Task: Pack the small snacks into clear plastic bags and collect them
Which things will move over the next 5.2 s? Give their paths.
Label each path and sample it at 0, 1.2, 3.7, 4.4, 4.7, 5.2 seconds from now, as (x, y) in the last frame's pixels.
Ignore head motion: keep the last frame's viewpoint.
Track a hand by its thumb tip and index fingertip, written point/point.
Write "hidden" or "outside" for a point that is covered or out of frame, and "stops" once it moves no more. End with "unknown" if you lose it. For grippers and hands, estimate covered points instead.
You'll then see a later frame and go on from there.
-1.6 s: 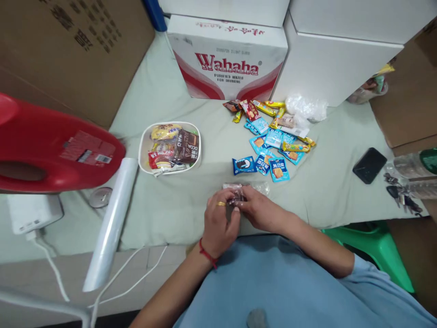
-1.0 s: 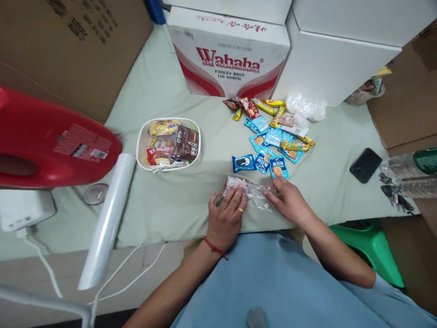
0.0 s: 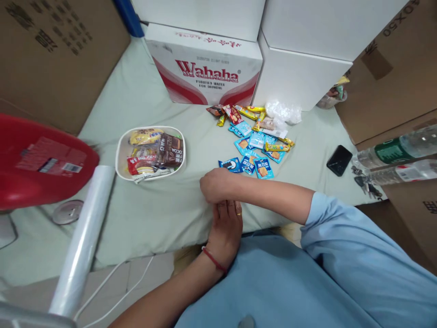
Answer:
brown cookie packet wrapped in clear film: hidden (200, 166) (131, 149) stops
clear plastic film sheet: hidden hidden (277, 138) (237, 161) (239, 162) (241, 159)
left hand: (234, 214)/(236, 199) (200, 204)/(182, 188) (261, 206)/(260, 214) (240, 166)/(238, 171) (238, 170)/(238, 173) (232, 168)/(234, 168)
right hand: (211, 198)/(209, 197) (206, 166)/(202, 156) (284, 146)/(287, 146) (243, 164)/(245, 164) (244, 161)/(245, 163) (247, 159)/(249, 162)

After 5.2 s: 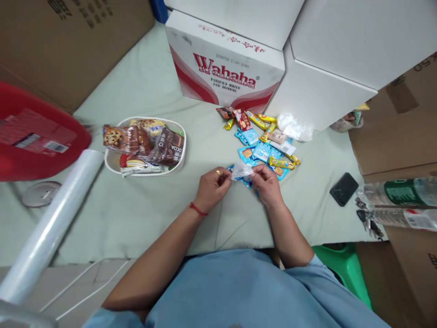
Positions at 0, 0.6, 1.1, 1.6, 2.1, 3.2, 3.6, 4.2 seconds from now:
clear plastic film sheet: (242, 171) (237, 170) (231, 172) (232, 182) (241, 166) (237, 170) (245, 165) (238, 165)
left hand: (231, 179)/(233, 179) (210, 158)/(205, 163) (235, 173)/(229, 176) (231, 173)/(225, 174) (236, 179)/(233, 177) (219, 164)/(211, 162) (246, 186)/(245, 185) (245, 178)/(241, 177)
right hand: (249, 173)/(250, 175) (254, 171)/(256, 174) (233, 189)/(234, 188) (244, 177)/(244, 179) (246, 177)/(247, 180) (255, 167)/(258, 170) (255, 169)/(257, 172) (260, 167)/(251, 166)

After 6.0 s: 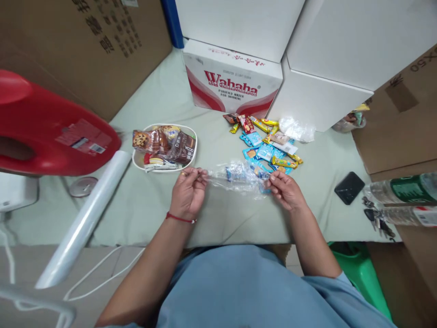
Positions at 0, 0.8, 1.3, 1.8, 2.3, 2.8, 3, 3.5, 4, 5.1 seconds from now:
clear plastic film sheet: (237, 179) (240, 190) (239, 200) (235, 203) (234, 210) (232, 210) (233, 209) (238, 211) (237, 212) (232, 209)
left hand: (202, 171)/(194, 172) (224, 186)/(225, 189) (228, 192)/(225, 209) (203, 188)/(209, 196) (213, 194)/(217, 211) (207, 191)/(219, 208) (203, 194)/(217, 209) (199, 212)/(199, 201) (193, 211)/(188, 203) (207, 203)/(207, 183)
right hand: (270, 177)/(272, 180) (272, 195)/(275, 200) (260, 193)/(257, 193) (271, 191)/(273, 197) (252, 199)/(249, 201) (249, 213)/(241, 199) (250, 200)/(251, 200) (259, 185)/(263, 187) (261, 182)/(264, 180) (283, 202)/(275, 196)

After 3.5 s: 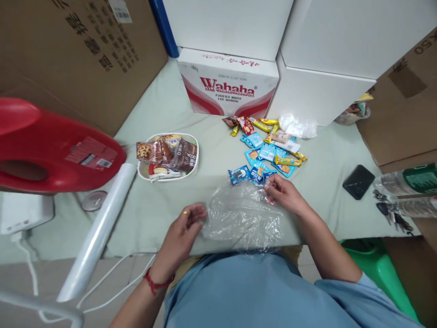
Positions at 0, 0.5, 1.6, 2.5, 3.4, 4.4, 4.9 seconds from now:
clear plastic film sheet: (244, 217) (243, 218) (238, 214) (230, 216) stops
stack of red and brown snack packets: (242, 125) (242, 125) (242, 125) (228, 114) (242, 199) (232, 204) (237, 204)
left hand: (206, 218)/(205, 207) (200, 217)/(194, 210) (213, 209)/(211, 188) stops
right hand: (263, 187)/(268, 188) (266, 183)/(269, 181) (289, 203)/(281, 196) (228, 112)/(235, 108) (239, 200)/(235, 194) (233, 198)/(229, 192) (242, 211)/(235, 195)

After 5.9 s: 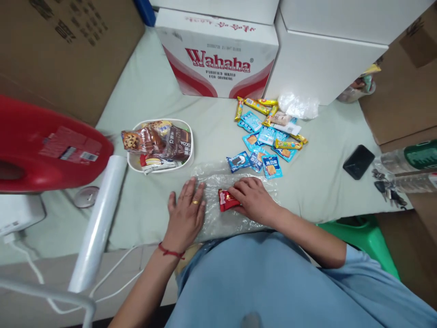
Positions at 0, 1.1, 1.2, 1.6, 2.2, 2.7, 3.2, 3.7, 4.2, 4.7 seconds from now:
clear plastic film sheet: (227, 208) (234, 200) (232, 192) (232, 186) (216, 192) (237, 188) (237, 187) (227, 189) (234, 193) (243, 194)
left hand: (204, 202)/(206, 183) (196, 224)/(206, 218) (194, 211)/(201, 210) (199, 198)/(200, 199) (216, 220)/(228, 210) (228, 202)/(235, 193) (225, 202)/(234, 192) (189, 192)/(195, 187) (220, 198)/(220, 195) (232, 212)/(244, 195)
right hand: (233, 208)/(227, 191) (273, 218)/(269, 219) (270, 205)/(270, 208) (267, 176)/(262, 174) (234, 193)/(228, 191) (241, 167)/(238, 157) (238, 177)/(233, 178) (232, 204)/(215, 198) (229, 209)/(216, 205) (262, 189)/(261, 181)

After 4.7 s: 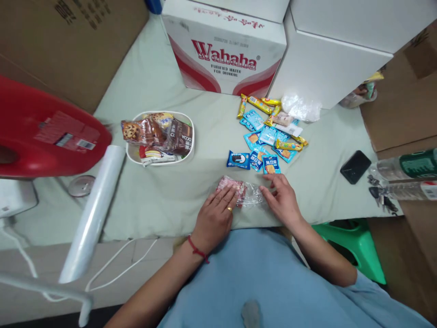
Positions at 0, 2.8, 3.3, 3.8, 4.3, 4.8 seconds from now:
clear plastic film sheet: (241, 192) hidden hidden hidden (171, 121) (171, 121)
stack of red and brown snack packets: (231, 190) hidden hidden hidden (171, 121) (171, 121)
left hand: (229, 210)/(242, 193) (176, 106)/(166, 108) (188, 121)/(176, 106) (192, 125)/(180, 122) (163, 107)/(151, 88) (199, 205)/(191, 226)
right hand: (260, 188)/(260, 180) (255, 173)/(249, 174) (254, 172)/(249, 174) (254, 172)/(249, 173) (255, 172)/(250, 174) (295, 137)/(289, 139)

